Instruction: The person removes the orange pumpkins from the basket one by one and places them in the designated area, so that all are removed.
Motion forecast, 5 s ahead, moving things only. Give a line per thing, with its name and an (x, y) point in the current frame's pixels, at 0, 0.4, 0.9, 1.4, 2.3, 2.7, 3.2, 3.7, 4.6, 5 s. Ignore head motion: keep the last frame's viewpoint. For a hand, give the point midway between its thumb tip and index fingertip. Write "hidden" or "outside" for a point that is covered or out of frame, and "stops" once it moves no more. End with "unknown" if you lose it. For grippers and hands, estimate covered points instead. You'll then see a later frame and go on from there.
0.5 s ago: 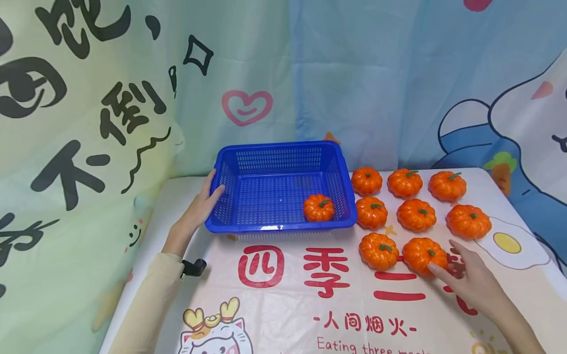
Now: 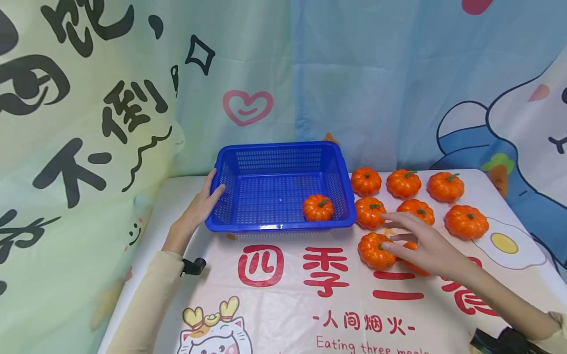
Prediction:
small orange pumpkin: (318, 208) (318, 208) (317, 208) (315, 209) (311, 210) (309, 205) (311, 208) (335, 237) (464, 245) (489, 257)
right hand: (384, 227) (341, 210) (321, 201) (319, 207) (315, 210) (315, 203) (321, 206) (344, 233) (475, 245) (498, 258)

